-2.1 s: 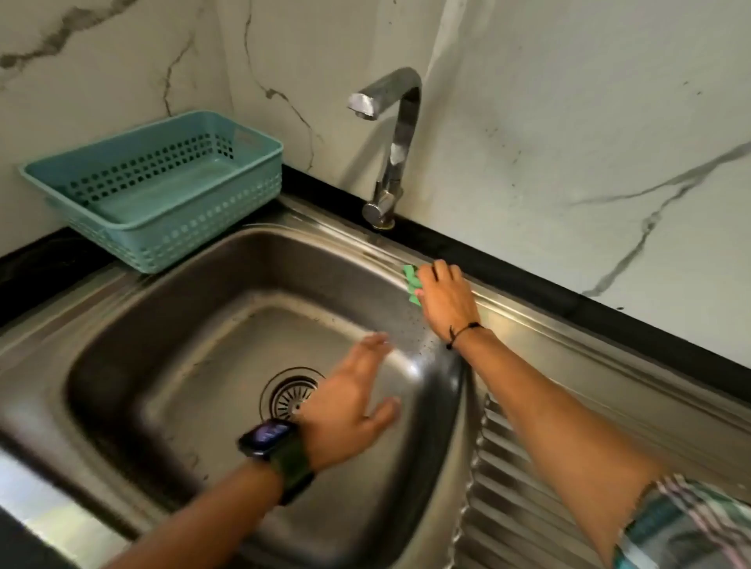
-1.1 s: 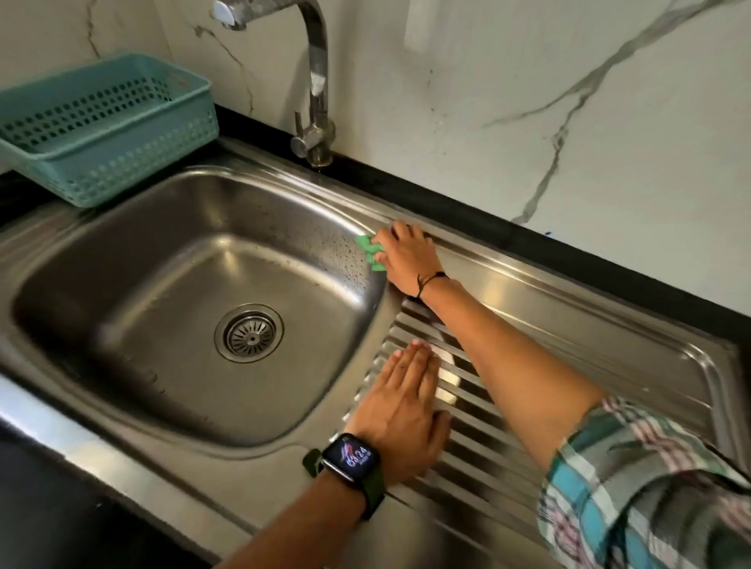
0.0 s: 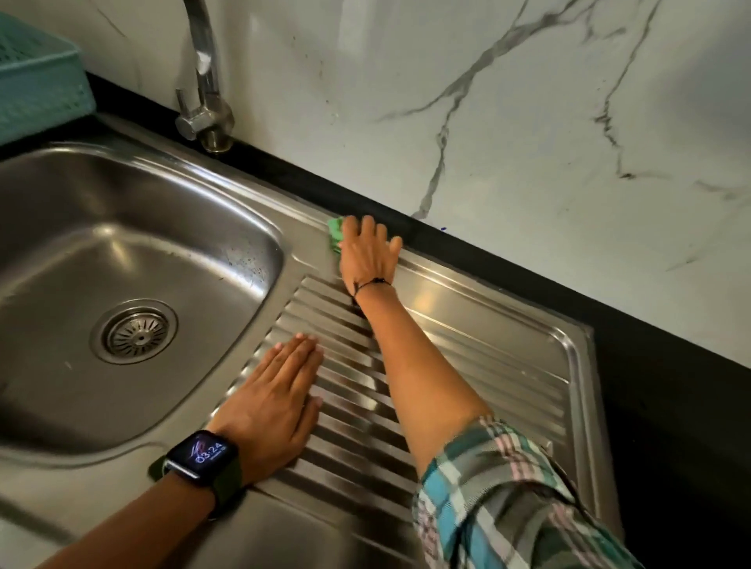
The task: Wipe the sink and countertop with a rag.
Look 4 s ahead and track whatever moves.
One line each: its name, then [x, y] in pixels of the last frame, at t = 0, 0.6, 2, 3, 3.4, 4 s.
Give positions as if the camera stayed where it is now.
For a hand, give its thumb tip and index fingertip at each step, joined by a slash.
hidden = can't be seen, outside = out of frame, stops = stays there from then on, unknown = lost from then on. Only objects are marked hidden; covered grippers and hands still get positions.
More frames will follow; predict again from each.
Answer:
green rag: [337, 232] [513, 299] [367, 232] [491, 344] [547, 395] [536, 343]
left hand: [323, 395]/[317, 334] [361, 303]/[359, 271] [364, 275]/[365, 242] [471, 353]/[475, 317] [475, 359]/[476, 322] [468, 367]/[476, 325]
right hand: [347, 245]/[352, 227] [506, 310]/[528, 307] [361, 254]/[358, 243] [561, 352]/[569, 340] [560, 413]/[560, 406] [553, 352]/[550, 342]

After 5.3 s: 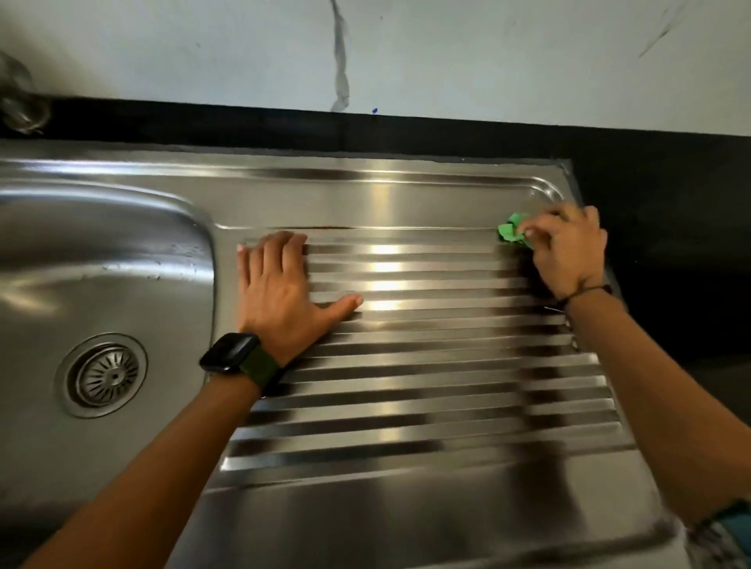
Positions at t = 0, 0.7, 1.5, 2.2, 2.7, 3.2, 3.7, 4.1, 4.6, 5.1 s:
green rag: [513, 229] [469, 230] [497, 242] [384, 260] [370, 263] [318, 281] [533, 281] [303, 314] [349, 314] [554, 309]
left hand: [360, 293]/[312, 231] [274, 280]/[260, 246] [242, 297]/[225, 235] [248, 305]/[241, 232] [252, 304]/[245, 234] [271, 329]/[292, 273] [340, 377]/[357, 320] [272, 384]/[261, 317] [375, 383]/[356, 316] [561, 370]/[552, 310]
right hand: [535, 238]/[522, 234] [494, 237]/[472, 230] [525, 257]/[508, 249] [413, 275]/[391, 272] [397, 280]/[376, 269] [357, 295]/[327, 292] [556, 297]/[533, 288] [329, 324]/[302, 307] [363, 347]/[342, 328] [556, 343]/[542, 324]

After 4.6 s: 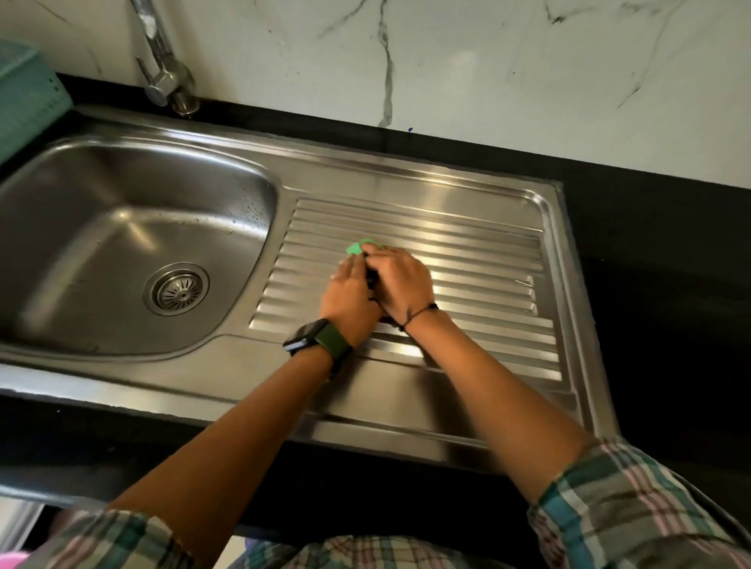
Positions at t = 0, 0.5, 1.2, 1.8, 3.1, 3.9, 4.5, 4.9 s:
green rag: [358, 249] [520, 278] [487, 283] [272, 248] [535, 298] [253, 269] [434, 299] [543, 329]
left hand: [366, 297]/[362, 251] [517, 324]/[519, 280] [381, 307]/[385, 275] [271, 304]/[259, 266] [376, 332]/[377, 291] [218, 307]/[231, 266] [431, 332]/[453, 307] [417, 336]/[438, 296]
right hand: [363, 275]/[352, 260] [519, 306]/[510, 291] [507, 313]/[481, 283] [267, 269]/[271, 256] [540, 315]/[550, 304] [238, 285]/[250, 277] [428, 333]/[437, 316] [551, 351]/[552, 338]

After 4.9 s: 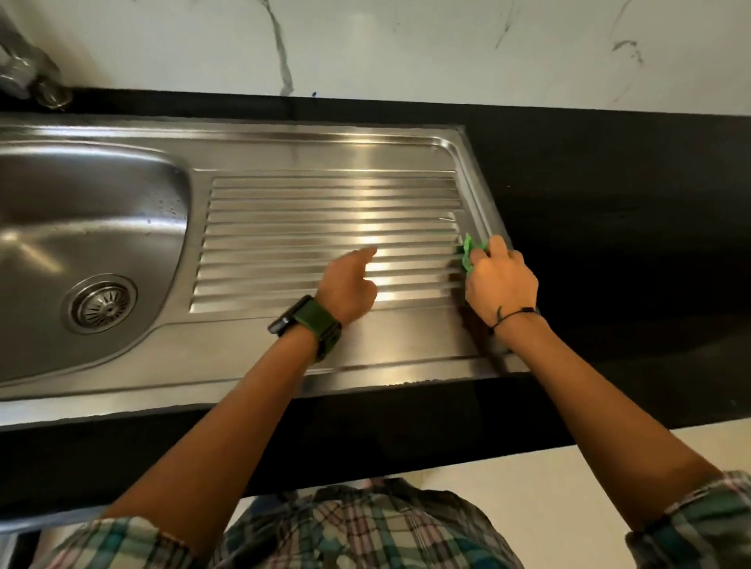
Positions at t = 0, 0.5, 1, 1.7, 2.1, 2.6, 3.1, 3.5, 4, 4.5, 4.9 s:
green rag: [471, 253] [294, 264] [377, 279] [487, 299] [332, 321] [169, 373] [441, 339] [513, 314] [458, 184] [498, 276] [487, 246]
left hand: [360, 282]/[372, 243] [218, 307]/[233, 254] [133, 334]/[163, 295] [301, 323]/[304, 286] [208, 317]/[214, 279] [135, 336]/[163, 321] [412, 340]/[427, 319] [473, 341]/[477, 304] [472, 338]/[468, 303] [474, 321]/[473, 281] [463, 256]/[461, 216]
right hand: [480, 271]/[480, 260] [297, 307]/[298, 271] [146, 342]/[158, 307] [496, 321]/[496, 302] [333, 350]/[325, 325] [171, 374]/[162, 359] [466, 362]/[436, 346] [516, 334]/[514, 315] [472, 198]/[468, 190] [499, 296]/[497, 283] [491, 265]/[491, 256]

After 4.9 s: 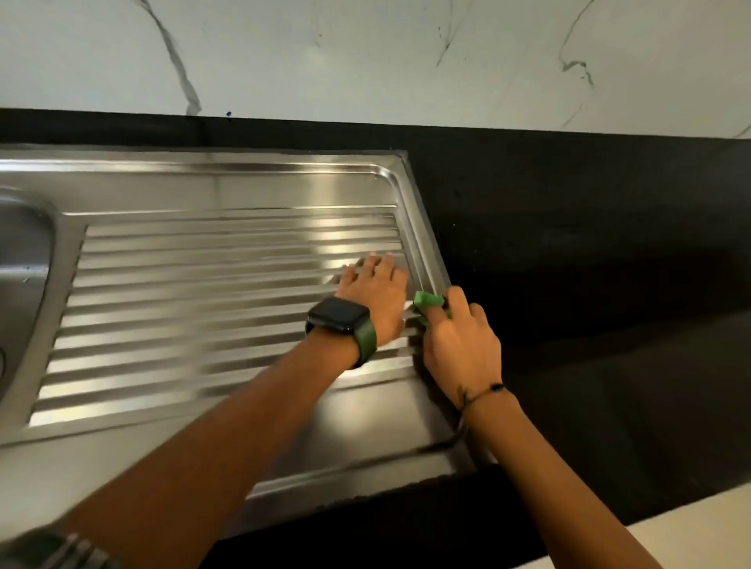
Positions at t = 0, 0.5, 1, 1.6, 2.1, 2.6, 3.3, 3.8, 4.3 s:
green rag: [428, 302] [375, 171] [402, 216] [431, 416] [263, 470] outside outside outside hidden
left hand: [402, 314]/[400, 264] [379, 242]/[368, 201] [371, 260]/[369, 230] [372, 398]/[378, 348] [132, 508]/[165, 456] outside outside outside unknown
right hand: [433, 325]/[434, 312] [388, 178]/[387, 165] [402, 242]/[402, 223] [442, 439]/[429, 411] [283, 487]/[256, 482] outside outside outside unknown

